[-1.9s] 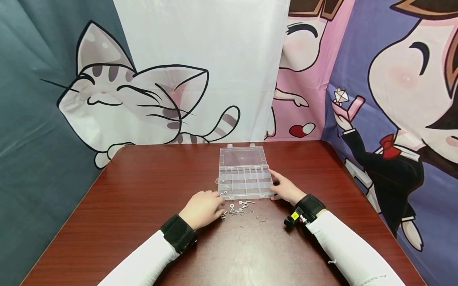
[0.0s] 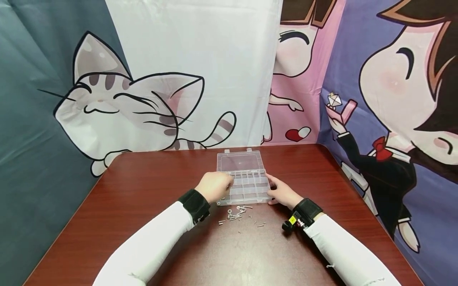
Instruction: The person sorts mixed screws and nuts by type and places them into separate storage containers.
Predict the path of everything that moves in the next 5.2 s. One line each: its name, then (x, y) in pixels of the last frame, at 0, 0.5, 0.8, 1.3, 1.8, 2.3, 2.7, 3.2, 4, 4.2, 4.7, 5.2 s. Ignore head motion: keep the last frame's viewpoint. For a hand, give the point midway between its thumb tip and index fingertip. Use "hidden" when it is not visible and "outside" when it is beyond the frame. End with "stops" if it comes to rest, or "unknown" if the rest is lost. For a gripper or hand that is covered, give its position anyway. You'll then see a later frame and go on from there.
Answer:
small silver screw: (231, 218) (231, 218) (231, 218) (231, 218) hidden hidden hidden hidden hidden hidden (232, 212) (228, 195)
left hand: (221, 187) (225, 184) (226, 185) (228, 185) (231, 193) (225, 203) (220, 216) (221, 216) (223, 216) (224, 217) (223, 214) (220, 198)

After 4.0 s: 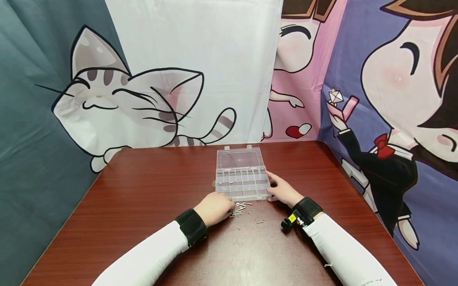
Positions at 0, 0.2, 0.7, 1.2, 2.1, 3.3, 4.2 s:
small silver screw: hidden hidden (232, 210) (228, 193) hidden hidden hidden
left hand: (223, 213) (223, 214) (223, 211) (220, 196) (229, 180) (229, 182) (227, 194)

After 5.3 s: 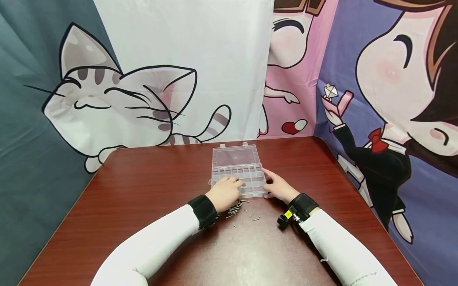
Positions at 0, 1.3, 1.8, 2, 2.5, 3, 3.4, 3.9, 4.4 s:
small silver screw: hidden hidden hidden hidden hidden hidden (232, 210) (229, 183) (230, 174)
left hand: (233, 200) (226, 206) (224, 209) (223, 209) (223, 208) (224, 210) (224, 210) (223, 184) (221, 176)

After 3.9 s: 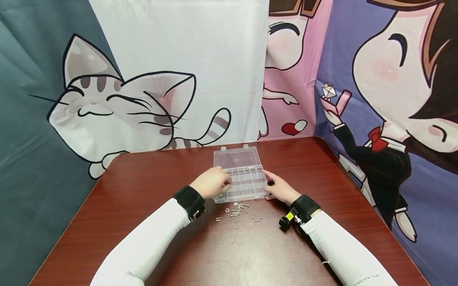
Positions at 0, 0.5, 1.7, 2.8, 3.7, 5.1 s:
left hand: (224, 186) (222, 178) (225, 180) (225, 192) (212, 220) (216, 217)

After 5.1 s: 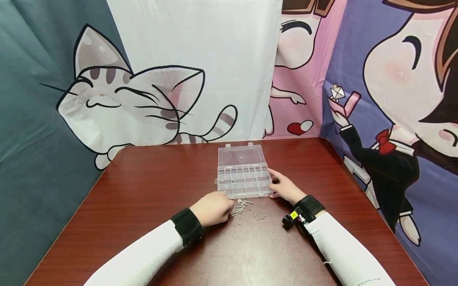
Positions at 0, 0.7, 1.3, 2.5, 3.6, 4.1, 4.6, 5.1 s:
left hand: (220, 212) (228, 180) (229, 176) (233, 180) (227, 199) (218, 214) (217, 213) (223, 209)

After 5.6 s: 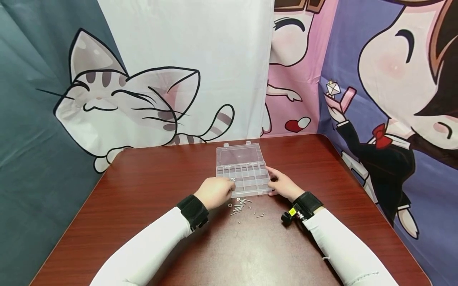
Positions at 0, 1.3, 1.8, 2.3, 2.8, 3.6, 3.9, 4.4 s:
left hand: (225, 191) (228, 189) (235, 184) (232, 192) (226, 212) stops

